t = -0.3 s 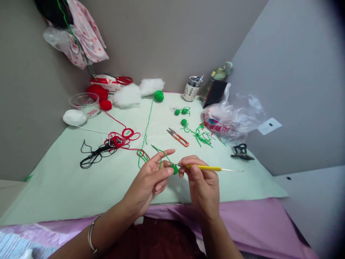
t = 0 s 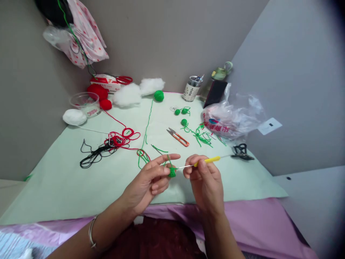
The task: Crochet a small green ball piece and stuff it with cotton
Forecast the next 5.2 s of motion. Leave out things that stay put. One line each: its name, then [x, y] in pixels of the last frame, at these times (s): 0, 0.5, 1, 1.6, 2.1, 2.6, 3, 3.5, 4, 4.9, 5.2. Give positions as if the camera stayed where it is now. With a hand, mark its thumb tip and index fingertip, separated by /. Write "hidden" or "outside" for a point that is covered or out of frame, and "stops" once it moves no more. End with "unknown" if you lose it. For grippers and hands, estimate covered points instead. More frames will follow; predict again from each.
yellow-handled crochet hook: [208, 160] [206, 163] [216, 177] [218, 173] [208, 181] [208, 162] [202, 189] [215, 169] [219, 173] [187, 202] [222, 172]
small green crochet piece: [172, 173] [176, 168] [171, 167] stops
left hand: [175, 169]/[179, 157] [179, 166]/[176, 155] [176, 166]/[173, 155] [177, 164]/[177, 153] [177, 162]/[178, 153] [178, 164]/[177, 153] [178, 166]/[173, 150] [176, 162]/[175, 153] [178, 165]/[175, 155] [181, 170]/[177, 154] [179, 165]/[178, 151]
right hand: [198, 159]/[189, 165] [194, 161]/[185, 163] [193, 170]/[182, 168] [197, 166]/[186, 166] [188, 167]/[180, 163] [196, 160]/[186, 163] [184, 174]/[174, 170] [198, 165]/[186, 164] [198, 168]/[186, 168] [178, 177]/[169, 169] [200, 167]/[190, 167]

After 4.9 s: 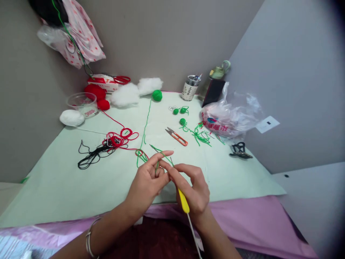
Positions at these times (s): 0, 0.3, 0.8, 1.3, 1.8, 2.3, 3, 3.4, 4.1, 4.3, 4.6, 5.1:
yellow-handled crochet hook: [184, 201] [218, 172] [206, 178] [207, 163] [203, 192] [214, 169] [208, 164] [206, 164] [211, 171] [212, 168] [212, 166] [215, 179]
left hand: [178, 170]/[175, 153] [175, 165]/[175, 151] [174, 165]/[177, 156] [175, 168]/[175, 157] [172, 169]/[173, 156] [174, 164]/[174, 154] [173, 164]/[174, 153] [176, 167]/[175, 156] [175, 169]/[174, 160] [176, 169]/[175, 161] [176, 169]/[176, 162] [177, 170]/[175, 159]
right hand: [175, 177]/[166, 169] [197, 167]/[186, 167] [186, 167]/[179, 164] [194, 161]/[184, 164] [183, 176]/[173, 173] [194, 165]/[184, 165] [194, 161]/[185, 161] [193, 162]/[182, 165] [192, 169]/[181, 168] [197, 166]/[184, 168] [198, 165]/[186, 168] [189, 174]/[179, 170]

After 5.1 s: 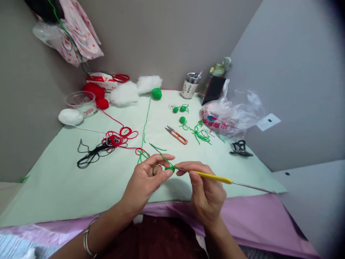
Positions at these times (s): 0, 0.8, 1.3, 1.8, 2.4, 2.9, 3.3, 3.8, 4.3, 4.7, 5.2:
yellow-handled crochet hook: [215, 178] [207, 166] [215, 168] [206, 162] [194, 190] [208, 166] [204, 180] [205, 163] [206, 162] [207, 178] [206, 180]
left hand: [176, 169]/[174, 158] [176, 167]/[176, 157] [173, 164]/[175, 155] [175, 167]/[175, 158] [174, 169]/[171, 155] [176, 166]/[176, 154] [174, 163]/[175, 154] [174, 166]/[174, 156] [175, 167]/[174, 156] [170, 167]/[170, 158] [169, 168]/[170, 160]
right hand: [188, 172]/[178, 169] [190, 162]/[180, 163] [194, 163]/[185, 163] [193, 161]/[183, 163] [177, 176]/[167, 171] [191, 162]/[181, 163] [185, 167]/[177, 164] [191, 160]/[182, 161] [193, 161]/[183, 163] [187, 171]/[176, 168] [186, 173]/[175, 169]

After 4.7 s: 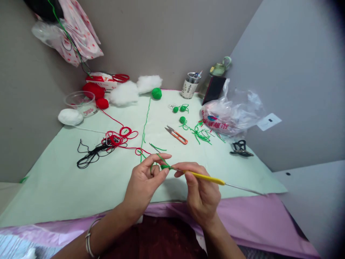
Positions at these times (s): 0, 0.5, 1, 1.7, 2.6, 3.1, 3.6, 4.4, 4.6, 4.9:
yellow-handled crochet hook: [208, 178] [206, 180] [212, 174] [206, 163] [202, 180] [207, 166] [206, 188] [208, 184] [206, 166] [189, 196]
small green crochet piece: [166, 167] [165, 167] [169, 169] [171, 169] [173, 166] [173, 167] [167, 167] [171, 166] [175, 170] [174, 170]
left hand: [170, 167]/[170, 158] [168, 169]/[170, 160] [173, 167]/[171, 157] [174, 166]/[172, 159] [178, 166]/[175, 151] [177, 165]/[175, 155] [172, 167]/[172, 155] [174, 165]/[175, 153] stops
right hand: [187, 171]/[176, 168] [186, 173]/[174, 169] [190, 168]/[179, 166] [192, 161]/[182, 164] [180, 169]/[172, 165] [189, 162]/[180, 162] [186, 176]/[174, 173] [186, 172]/[177, 167] [191, 163]/[181, 165] [180, 172]/[172, 166]

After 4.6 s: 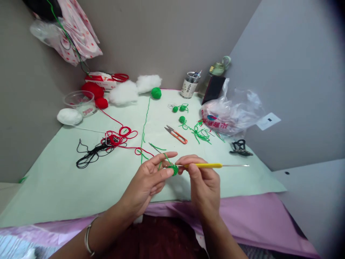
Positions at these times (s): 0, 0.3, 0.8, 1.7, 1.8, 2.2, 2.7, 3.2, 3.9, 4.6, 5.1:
yellow-handled crochet hook: [205, 165] [188, 196] [205, 162] [187, 202] [211, 177] [195, 187] [207, 166] [207, 162] [186, 198] [212, 168] [206, 163]
small green crochet piece: [174, 170] [173, 169] [172, 168] [171, 165] [168, 165] [171, 167] [171, 166] [171, 169] [171, 169] [171, 169] [174, 169]
right hand: [190, 163]/[181, 164] [180, 171]/[171, 166] [191, 161]/[181, 162] [179, 174]/[169, 169] [189, 168]/[178, 166] [179, 170]/[171, 166] [190, 161]/[182, 161] [193, 161]/[183, 163] [175, 176]/[167, 169] [198, 164]/[187, 164] [194, 160]/[184, 163]

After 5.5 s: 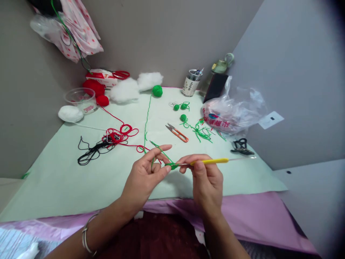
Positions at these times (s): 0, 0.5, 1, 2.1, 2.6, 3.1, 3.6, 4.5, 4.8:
yellow-handled crochet hook: [211, 161] [215, 174] [206, 178] [212, 177] [218, 183] [198, 185] [210, 169] [214, 165] [213, 184]
small green crochet piece: [172, 165] [171, 164] [168, 163] [168, 164] [166, 161] [173, 166] [170, 163] stops
left hand: [174, 165]/[171, 146] [172, 164]/[171, 148] [165, 165]/[170, 154] [171, 161]/[168, 144] [164, 163]/[167, 147] [176, 162]/[173, 146] [174, 161]/[170, 148] [174, 163]/[169, 143] [172, 164]/[169, 145]
right hand: [196, 159]/[185, 162] [191, 166]/[181, 165] [182, 173]/[173, 172] [189, 168]/[181, 166] [195, 172]/[187, 170] [179, 169]/[172, 164] [191, 163]/[181, 162] [196, 162]/[185, 163] [189, 172]/[178, 172]

